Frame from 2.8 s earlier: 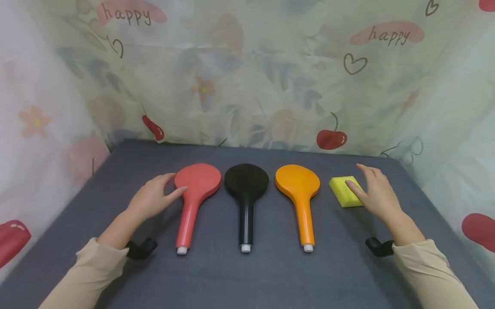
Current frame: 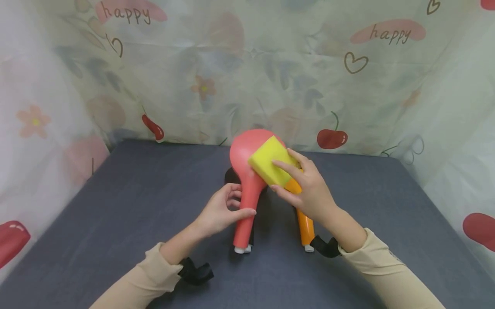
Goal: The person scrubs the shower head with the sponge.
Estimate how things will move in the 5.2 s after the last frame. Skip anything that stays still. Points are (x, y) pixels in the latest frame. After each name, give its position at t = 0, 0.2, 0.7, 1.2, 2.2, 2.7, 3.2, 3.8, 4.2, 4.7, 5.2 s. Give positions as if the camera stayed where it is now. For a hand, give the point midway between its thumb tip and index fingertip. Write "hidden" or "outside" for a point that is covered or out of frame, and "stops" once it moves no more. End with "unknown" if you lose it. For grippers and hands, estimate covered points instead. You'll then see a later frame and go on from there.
coral red shower head: (251, 179) (251, 181) (253, 176) (253, 177) (258, 180) (261, 182) (263, 182) (264, 184) (266, 185) (261, 186) (258, 196)
yellow sponge: (273, 162) (269, 166) (281, 158) (295, 150) (288, 151) (297, 144) (285, 146) (275, 147) (287, 139) (262, 158) (257, 169)
left hand: (250, 198) (252, 199) (250, 198) (250, 200) (255, 203) stops
right hand: (274, 175) (269, 180) (280, 170) (292, 160) (289, 159) (296, 151) (286, 155) (275, 157) (283, 148) (264, 168) (259, 180)

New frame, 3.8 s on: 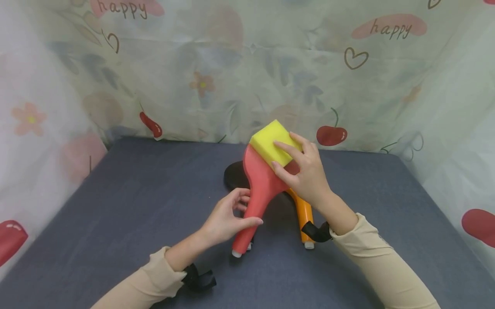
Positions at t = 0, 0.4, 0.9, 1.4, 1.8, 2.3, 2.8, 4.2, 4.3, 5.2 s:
coral red shower head: (264, 182) (266, 183) (262, 184) (258, 194) (261, 184) (258, 190) (256, 179) (250, 179) stops
yellow sponge: (275, 144) (287, 137) (262, 155) (256, 166) (269, 156) (266, 166) (293, 150) (273, 161) (267, 167) (273, 160)
left hand: (258, 205) (259, 206) (258, 204) (257, 203) (256, 203) (255, 201) (253, 197) (249, 192) stops
right hand: (275, 155) (283, 145) (264, 165) (259, 178) (268, 170) (268, 179) (293, 158) (273, 173) (270, 178) (274, 172)

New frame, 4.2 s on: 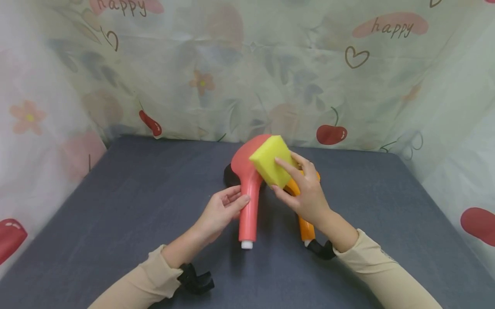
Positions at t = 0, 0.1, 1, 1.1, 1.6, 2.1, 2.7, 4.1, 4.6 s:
coral red shower head: (251, 179) (249, 180) (252, 178) (252, 179) (253, 178) (258, 178) (259, 177) (266, 179) (268, 177)
yellow sponge: (273, 160) (268, 167) (273, 160) (279, 155) (283, 155) (299, 145) (300, 142) (303, 138) (305, 134)
left hand: (249, 192) (249, 191) (250, 192) (250, 192) (251, 194) (253, 196) stops
right hand: (274, 172) (270, 178) (274, 171) (280, 165) (286, 163) (302, 148) (303, 144) (309, 137) (313, 133)

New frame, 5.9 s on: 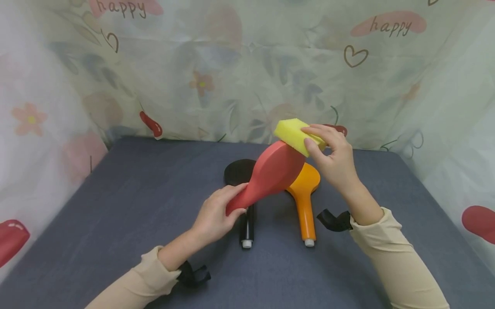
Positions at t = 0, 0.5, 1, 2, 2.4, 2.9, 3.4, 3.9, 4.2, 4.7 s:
coral red shower head: (267, 180) (265, 182) (264, 183) (249, 198) (249, 199) (249, 199) (263, 182) (260, 172) stops
yellow sponge: (298, 136) (286, 142) (282, 143) (258, 167) (255, 170) (254, 170) (290, 142) (302, 143) stops
left hand: (247, 197) (247, 198) (247, 199) (247, 200) (248, 200) (248, 200) (248, 199) (247, 192) (246, 188) (245, 187)
right hand: (304, 137) (289, 147) (284, 151) (255, 182) (254, 186) (256, 184) (289, 155) (304, 150) stops

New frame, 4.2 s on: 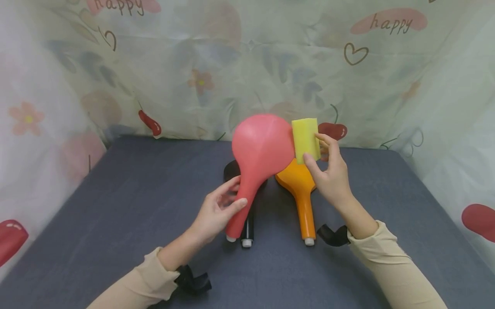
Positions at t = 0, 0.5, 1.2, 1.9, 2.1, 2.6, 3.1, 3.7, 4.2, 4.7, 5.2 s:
coral red shower head: (256, 167) (257, 170) (257, 177) (252, 197) (253, 196) (261, 186) (262, 187) (257, 186) (257, 182) stops
yellow sponge: (306, 141) (306, 142) (297, 142) (260, 166) (261, 164) (282, 151) (275, 154) (268, 163) (282, 156) (277, 161) (274, 169)
left hand: (245, 188) (245, 186) (255, 197) (254, 200) (254, 201) (258, 204) (258, 205) (256, 201) stops
right hand: (308, 146) (306, 148) (297, 150) (265, 177) (267, 175) (282, 159) (278, 164) (273, 174) (283, 165) (280, 170) (279, 176)

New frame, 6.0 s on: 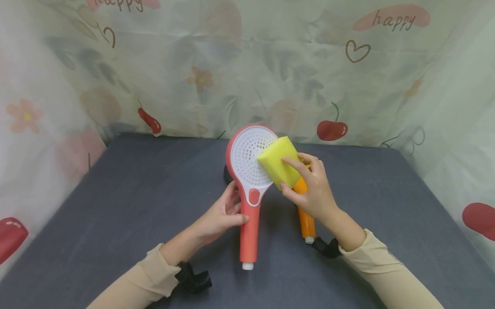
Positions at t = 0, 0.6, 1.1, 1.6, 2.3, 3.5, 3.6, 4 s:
coral red shower head: (252, 183) (250, 189) (250, 186) (248, 185) (244, 176) (245, 176) (244, 176) (239, 174)
yellow sponge: (280, 162) (269, 171) (269, 168) (268, 170) (250, 213) (255, 206) (253, 210) (252, 234)
left hand: (249, 194) (245, 182) (240, 176) (234, 174) (229, 167) (229, 168) (228, 168) (223, 165)
right hand: (282, 172) (271, 182) (270, 179) (267, 180) (253, 220) (257, 217) (256, 221) (256, 241)

